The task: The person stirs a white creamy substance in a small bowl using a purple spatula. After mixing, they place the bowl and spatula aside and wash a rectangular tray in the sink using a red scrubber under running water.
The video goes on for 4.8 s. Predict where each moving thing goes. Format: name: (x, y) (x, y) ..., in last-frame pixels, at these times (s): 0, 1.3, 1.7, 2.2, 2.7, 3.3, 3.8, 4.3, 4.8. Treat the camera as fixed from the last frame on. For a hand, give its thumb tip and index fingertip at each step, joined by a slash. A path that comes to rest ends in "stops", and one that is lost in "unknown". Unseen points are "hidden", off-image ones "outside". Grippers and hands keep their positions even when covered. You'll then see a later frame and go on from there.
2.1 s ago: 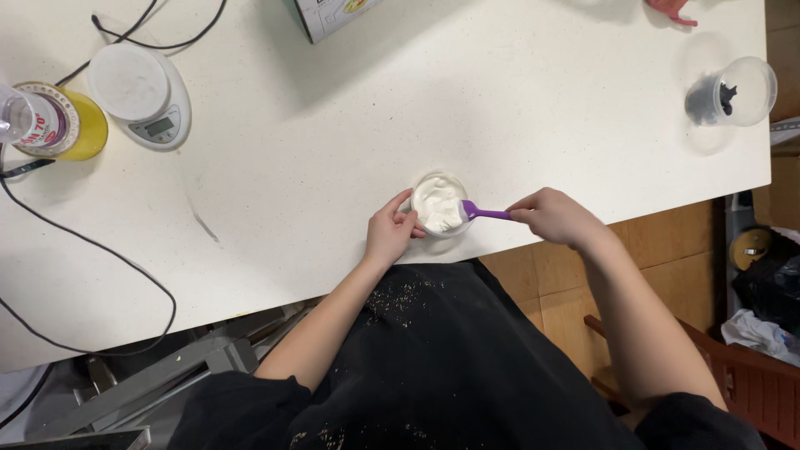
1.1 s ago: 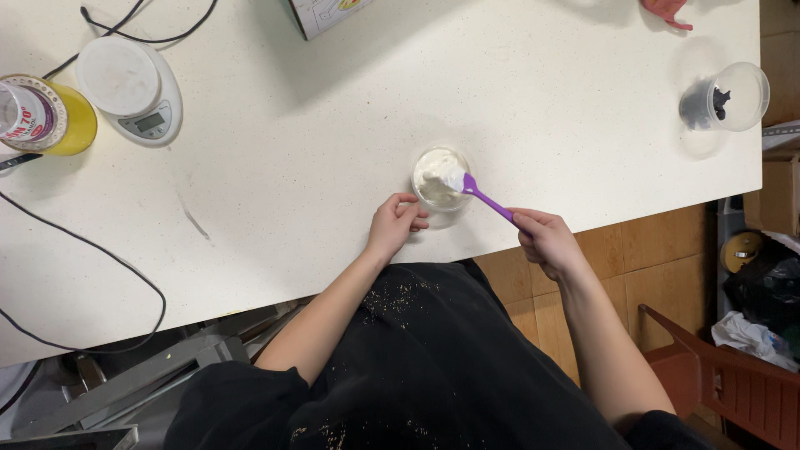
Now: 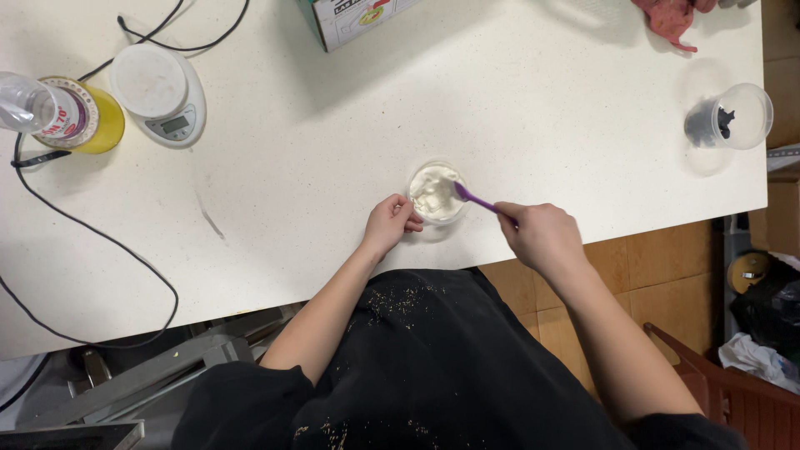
purple spatula: (480, 201) (471, 206) (483, 193) (461, 207) (456, 206) (464, 186) (456, 191) (460, 201) (454, 202)
right hand: (500, 217)/(499, 213) (494, 224)/(492, 221) (499, 208)/(496, 202) (482, 221)/(478, 214) (480, 218)/(477, 215) (485, 210)/(482, 201) (482, 212)/(473, 199) (482, 217)/(475, 206) (473, 211)/(466, 206)

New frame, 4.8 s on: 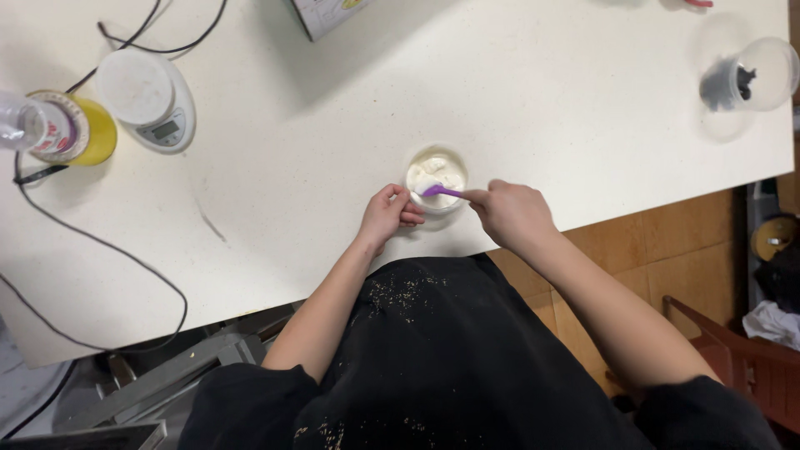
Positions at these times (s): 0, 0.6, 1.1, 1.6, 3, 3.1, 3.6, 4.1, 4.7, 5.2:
purple spatula: (452, 193) (459, 188) (461, 181) (467, 189) (451, 187) (455, 190) (475, 192) (533, 177) (545, 155) (535, 173)
small clear bowl of white cream: (436, 180) (437, 184) (441, 187) (440, 188) (440, 186) (442, 188) (447, 186) (479, 179) (488, 169) (488, 174)
left hand: (405, 191)/(412, 198) (405, 192)/(411, 200) (407, 195)/(413, 202) (407, 195)/(413, 202) (409, 194)/(415, 201) (410, 194)/(415, 202) (416, 198)/(422, 207) (467, 208)/(473, 213) (470, 193)/(477, 198) (478, 204)/(484, 211)
right hand: (472, 202)/(466, 196) (484, 196)/(471, 189) (492, 189)/(472, 181) (505, 200)/(475, 189) (472, 198)/(468, 192) (472, 200)/(469, 193) (497, 197)/(489, 193) (562, 175)/(556, 172) (567, 145)/(561, 147) (569, 166)/(557, 174)

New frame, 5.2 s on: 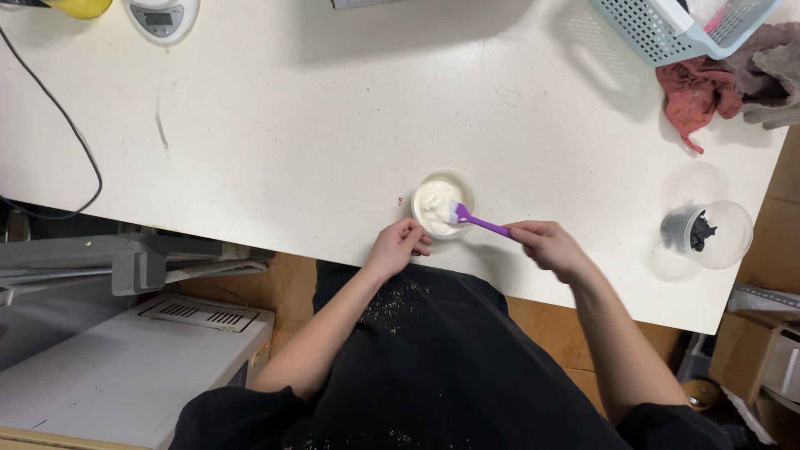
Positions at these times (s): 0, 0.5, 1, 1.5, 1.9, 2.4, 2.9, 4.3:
purple spatula: (482, 224) (485, 218) (484, 212) (469, 228) (476, 232) (489, 220) (473, 215) (460, 213)
left hand: (421, 228)/(424, 237) (411, 218)/(417, 225) (413, 217)/(415, 222) stops
right hand: (514, 232)/(502, 235) (515, 237)/(509, 230) (511, 227)/(509, 224) (492, 234)/(479, 237) (503, 241)/(484, 242) (516, 238)/(512, 231) (503, 229)/(502, 224) (480, 223)/(480, 216)

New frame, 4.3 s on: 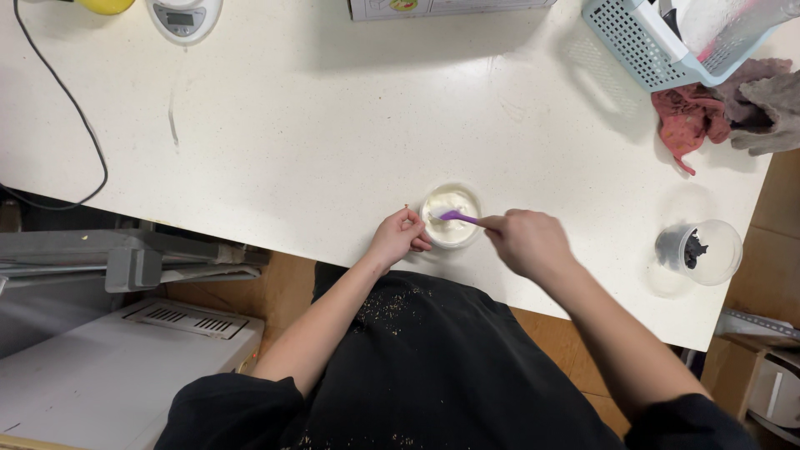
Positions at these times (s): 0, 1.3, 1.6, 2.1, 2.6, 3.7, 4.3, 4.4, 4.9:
purple spatula: (466, 219) (464, 222) (469, 224) (482, 205) (482, 234) (480, 224) (491, 229) (485, 234) (480, 217)
right hand: (486, 228)/(485, 223) (490, 236)/(482, 226) (491, 239)/(484, 229) (508, 229)/(505, 220) (506, 241)/(498, 242) (507, 248)/(502, 237) (517, 249)/(513, 240) (504, 248)/(501, 243) (499, 229)/(496, 225)

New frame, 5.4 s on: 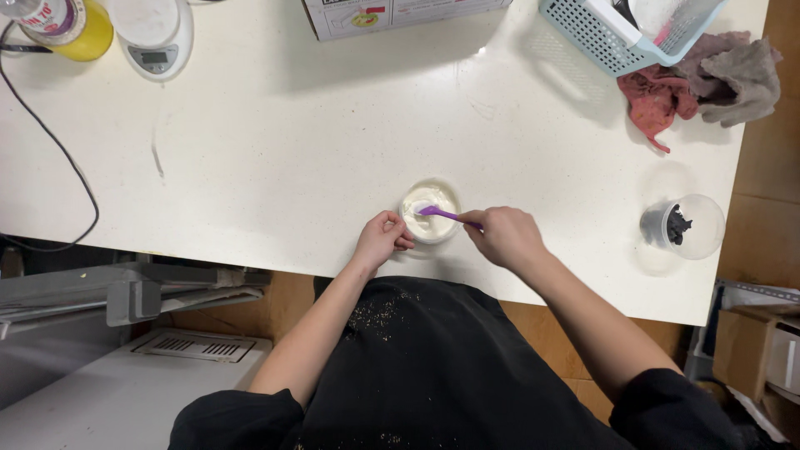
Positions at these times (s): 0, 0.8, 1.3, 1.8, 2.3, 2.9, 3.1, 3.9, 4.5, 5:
purple spatula: (446, 214) (448, 210) (473, 204) (466, 207) (479, 204) (468, 207) (467, 209) (458, 209) (484, 189) (477, 223)
small clear bowl of white cream: (430, 212) (430, 205) (448, 203) (448, 202) (444, 202) (445, 203) (444, 205) stops
left hand: (402, 222)/(404, 228) (396, 209)/(399, 211) (416, 213)/(420, 217) (417, 211)/(419, 213) (413, 209)/(415, 211) (414, 206)/(415, 207) (413, 205)/(415, 207) (414, 208)/(415, 208) (412, 208)/(415, 211) (419, 212)/(422, 216)
right hand: (472, 226)/(469, 220) (465, 220)/(463, 216) (490, 218)/(490, 214) (490, 219)/(489, 214) (490, 214)/(491, 210) (487, 219)/(484, 215) (486, 220)/(484, 215) (481, 220)/(480, 216) (509, 199)/(513, 199) (498, 231)/(501, 231)

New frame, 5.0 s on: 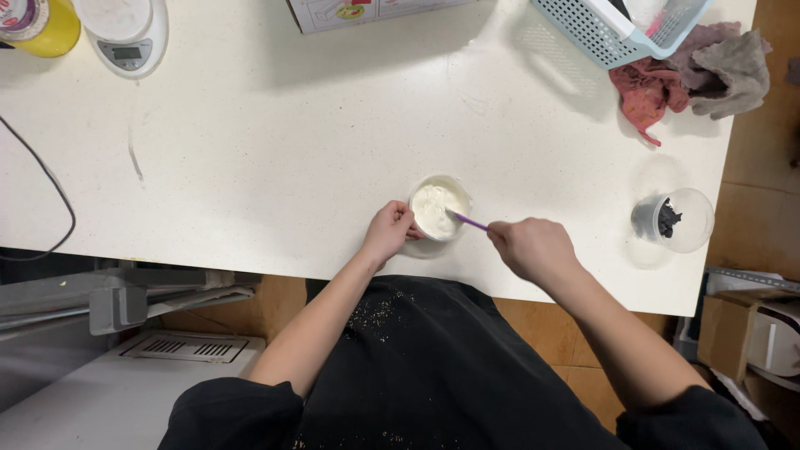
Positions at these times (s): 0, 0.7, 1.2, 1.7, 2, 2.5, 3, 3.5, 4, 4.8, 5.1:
purple spatula: (470, 222) (471, 230) (486, 221) (469, 223) (483, 213) (474, 211) (474, 223) (453, 218) (461, 198) (453, 203) (460, 206)
small clear bowl of white cream: (440, 209) (442, 210) (439, 208) (443, 207) (443, 205) (445, 208) (441, 204) (438, 194) stops
left hand: (411, 211)/(414, 215) (412, 216)/(415, 219) (406, 212)/(410, 215) (411, 213)/(415, 215) (414, 215)/(417, 220) (418, 220)/(420, 222) (413, 213)/(416, 218) (413, 211)/(415, 215) (415, 214)/(416, 216) (403, 203)/(404, 199) (406, 205)/(407, 203)
right hand: (492, 231)/(494, 230) (497, 230)/(488, 239) (511, 230)/(499, 235) (491, 240)/(487, 231) (502, 228)/(501, 221) (490, 227)/(488, 221) (487, 236)/(487, 234) (478, 229)/(476, 222) (482, 221)/(479, 216) (475, 217)/(471, 209) (480, 219)/(477, 213)

